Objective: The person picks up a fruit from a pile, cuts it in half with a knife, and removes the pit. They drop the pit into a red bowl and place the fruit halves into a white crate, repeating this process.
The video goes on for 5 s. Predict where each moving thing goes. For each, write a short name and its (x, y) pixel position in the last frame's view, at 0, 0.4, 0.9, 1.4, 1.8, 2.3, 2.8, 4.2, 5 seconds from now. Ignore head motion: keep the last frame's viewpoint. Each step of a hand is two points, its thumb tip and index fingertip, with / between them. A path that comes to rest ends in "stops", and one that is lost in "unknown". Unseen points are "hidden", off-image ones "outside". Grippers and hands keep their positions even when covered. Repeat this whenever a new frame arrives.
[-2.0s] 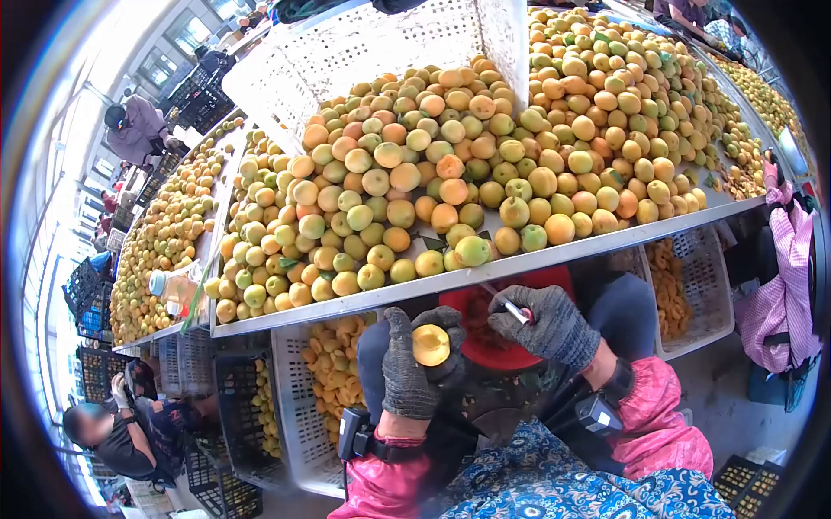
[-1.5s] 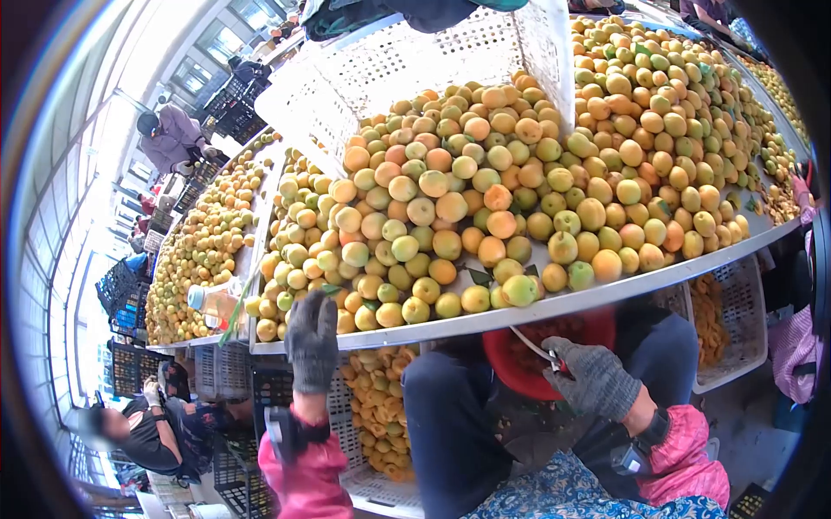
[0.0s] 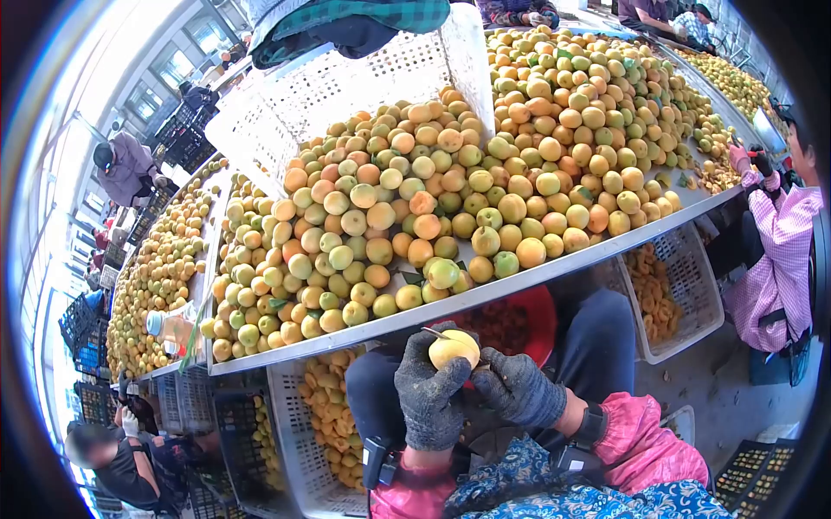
curved knife with red handle: (470, 357) (487, 376) (477, 361) (480, 381) (481, 387) (487, 364) (476, 410) (535, 362) (492, 371)
yellow apricot: (453, 350) (451, 375) (459, 357) (457, 370) (460, 374) (449, 363) (467, 398) (468, 391) (444, 425)
pitted apricot half: hidden hidden hidden hidden hidden hidden hidden (507, 375) (459, 392)
left hand: (465, 361)/(453, 335) (471, 390)/(450, 350) (462, 372)/(447, 340) (475, 380)/(452, 355) (478, 381)/(461, 360) (465, 372)/(455, 354) (461, 391)/(463, 384) (437, 368)/(477, 368) (460, 414)/(452, 405)
right hand: (473, 379)/(466, 357) (489, 396)/(482, 377) (476, 389)/(476, 343) (479, 399)/(471, 339) (484, 398)/(470, 348) (483, 391)/(474, 347) (476, 417)/(462, 382) (527, 354)/(494, 377) (471, 375)/(458, 394)

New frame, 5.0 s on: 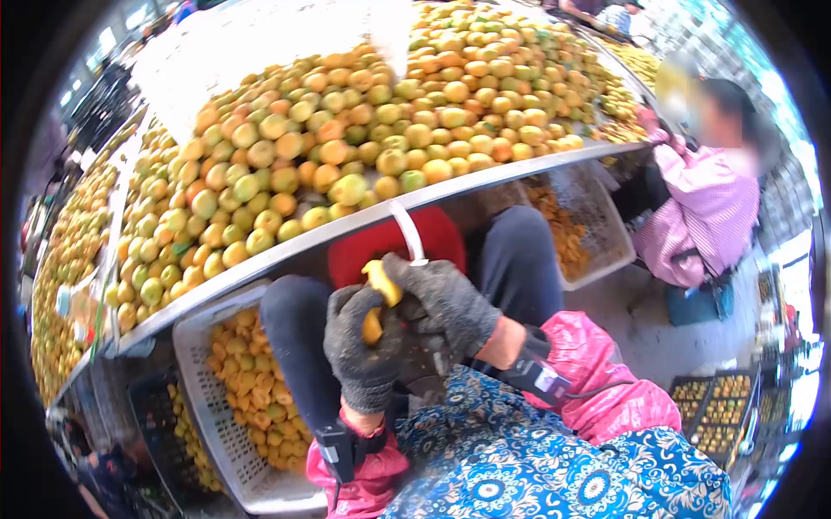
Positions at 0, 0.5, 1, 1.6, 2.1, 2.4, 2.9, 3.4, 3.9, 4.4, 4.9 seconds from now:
curved knife with red handle: (415, 253) (450, 248) (336, 237) (411, 286) (415, 296) (403, 308) (455, 276) (418, 321) (428, 295) (422, 276) (401, 306)
yellow apricot: (371, 324) (375, 316) hidden hidden hidden hidden (400, 318) (400, 314) (400, 310) (400, 307) (379, 328)
pitted apricot half: (382, 282) (409, 276) (299, 275) hidden hidden hidden hidden hidden hidden hidden hidden
left hand: (387, 311)/(378, 294) (386, 303)/(383, 294) (338, 293)/(367, 284) (366, 297)/(401, 297) (365, 298)/(395, 301) (364, 305)/(387, 301) (361, 291)/(406, 299) (381, 311)/(415, 315) (401, 310)/(402, 302) (386, 298)/(400, 293) (344, 304)/(397, 306)
right hand: (393, 258)/(381, 287) (412, 286)/(402, 270) (310, 300)/(310, 279) (386, 314)/(377, 300) (391, 310)/(383, 298) (391, 316)/(388, 303) (427, 291)/(416, 270) (411, 336)/(403, 307) (402, 312)/(397, 304) (396, 291)/(384, 292) (377, 328)/(372, 312)

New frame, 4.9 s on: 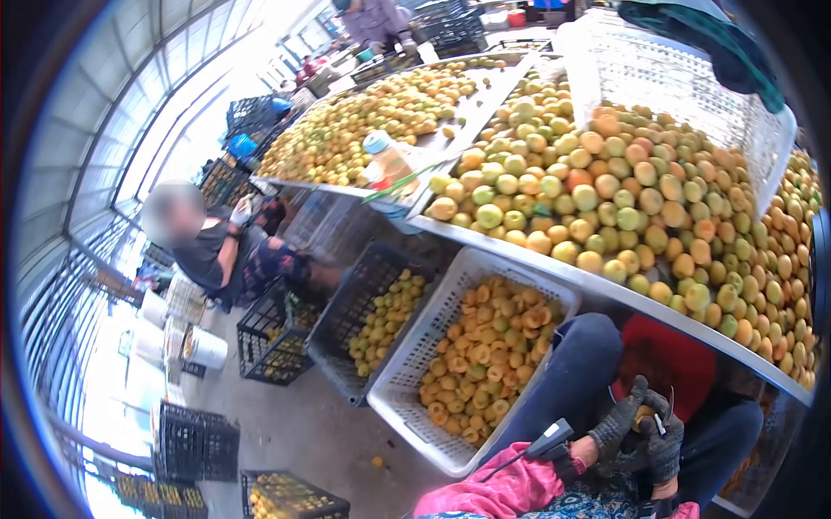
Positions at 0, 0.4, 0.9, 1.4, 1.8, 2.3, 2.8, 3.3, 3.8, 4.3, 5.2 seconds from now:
curved knife with red handle: (667, 415) (662, 404) (671, 399) (658, 418) (664, 413) (695, 403) (682, 402) (705, 385) (722, 365) (711, 365) (711, 409)
yellow apricot: (643, 415) (645, 410) (648, 405) (650, 400) (650, 402) (656, 398) hidden hidden hidden hidden hidden
yellow-orange apricot: hidden hidden hidden hidden hidden hidden hidden hidden (718, 315) (727, 387) (713, 391)
left hand: (643, 380)/(664, 412) (640, 421)/(645, 428) (633, 410)/(641, 409) (638, 378)/(647, 397) (643, 384)/(646, 397) (644, 371)/(664, 382) (598, 277)/(596, 248) (677, 231)/(688, 200) (721, 314)/(715, 302) (732, 394)/(726, 373) (708, 419)/(711, 378)
right hand: (646, 416)/(647, 399) (632, 403)/(635, 387) (649, 402)/(642, 395) (651, 412)/(660, 394) (653, 417)/(660, 411) (683, 408)/(692, 397) (678, 415)/(680, 408) (701, 399)/(702, 396) (719, 381)/(714, 373) (702, 416)/(703, 400) (701, 431)/(709, 412)

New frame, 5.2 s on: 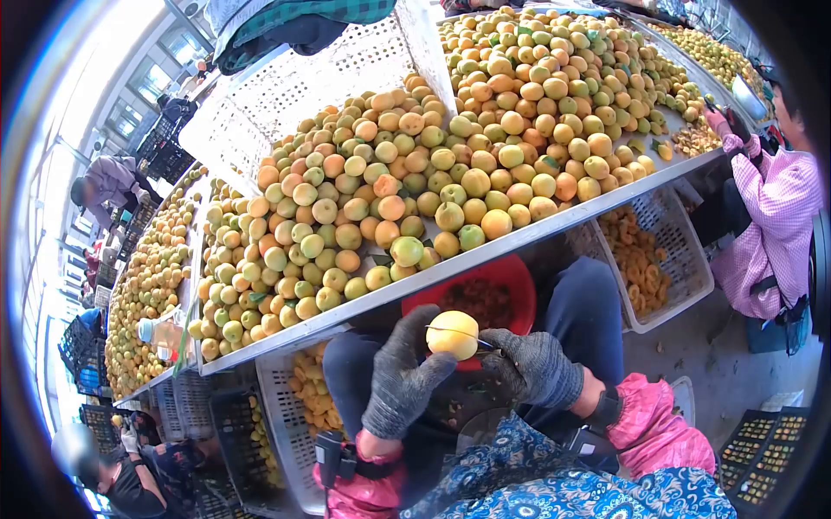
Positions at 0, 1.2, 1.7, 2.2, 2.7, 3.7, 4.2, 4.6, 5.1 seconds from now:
curved knife with red handle: (478, 341) (488, 380) (475, 401) (475, 346) (485, 322) (399, 380) (424, 388) (462, 364) (470, 354)
yellow-orange apricot: (452, 335) (458, 390) (457, 383) (446, 354) (439, 375) (394, 418) (413, 401) (429, 379) hidden
left hand: (464, 365)/(444, 322) (465, 414)/(471, 371) (434, 358)/(470, 373) (424, 351)/(450, 348) (406, 354)/(445, 341) (365, 406)/(394, 389) (385, 392)/(413, 374) (409, 381)/(434, 363) (415, 380)/(435, 362)
right hand: (484, 369)/(481, 344) (476, 411)/(455, 364) (458, 408)/(449, 369) (446, 358)/(444, 349) (486, 329)/(461, 360) (391, 414)/(396, 415) (407, 417)/(408, 393) (435, 382)/(434, 383) (440, 375)/(440, 381)

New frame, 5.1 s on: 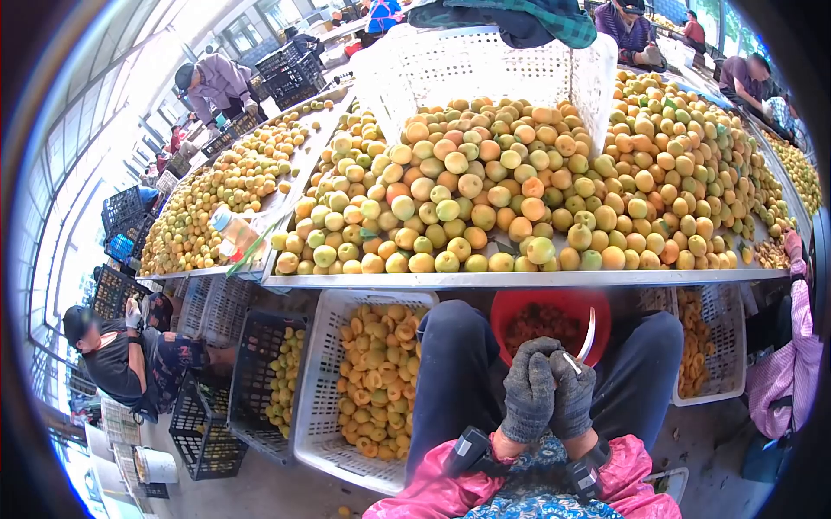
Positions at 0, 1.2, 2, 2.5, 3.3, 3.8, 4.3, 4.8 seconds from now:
curved knife with red handle: (583, 350) (551, 365) (556, 315) (576, 304) (581, 284) (581, 328) (571, 352) (574, 364)
orange apricot: (475, 237) (475, 237) (475, 237) (477, 237) (530, 247) (560, 309) (565, 335) (553, 352)
left hand: (538, 355)/(553, 347) (504, 322)/(534, 332) (458, 260)/(447, 241) (483, 236)/(474, 228) (535, 254)/(529, 236) (570, 315)/(574, 300) (566, 336)/(576, 329) (566, 371)/(562, 335)
right hand: (552, 361)/(544, 368) (548, 368)/(543, 345) (560, 328)/(561, 314) (575, 318)/(580, 314) (573, 310)/(569, 298) (576, 347)/(575, 317) (565, 364)/(568, 338) (575, 383)/(571, 371)

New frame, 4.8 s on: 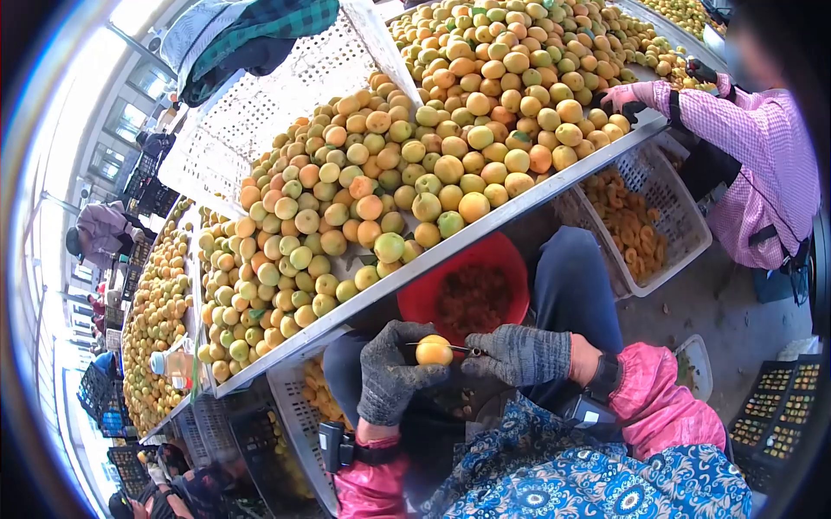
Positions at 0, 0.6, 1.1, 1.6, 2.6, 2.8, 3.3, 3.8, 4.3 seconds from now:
curved knife with red handle: (465, 349) (446, 344) (451, 324) (445, 365) (459, 299) (464, 276) (304, 312) (339, 283) (414, 276)
orange apricot: (434, 352) (419, 338) (407, 335) (421, 340) (445, 347) (436, 348) (431, 376) (413, 382) (405, 333)
pitted apricot half: hidden hidden hidden hidden (439, 323) (446, 306) (299, 353) hidden hidden
left hand: (449, 368)/(430, 333) (431, 349)/(417, 325) (422, 343)/(401, 322) (436, 347)/(441, 343) (420, 333)/(446, 335) (396, 337)/(435, 328) (398, 359)/(414, 345) (380, 354)/(403, 349) (363, 321)/(403, 307)
right hand: (472, 371)/(469, 355) (452, 362)/(451, 342) (455, 366)/(455, 347) (450, 385)/(428, 339) (437, 320)/(439, 318) (451, 289)/(437, 310) (304, 357)/(302, 339) (329, 305)/(337, 329) (395, 312)/(401, 298)

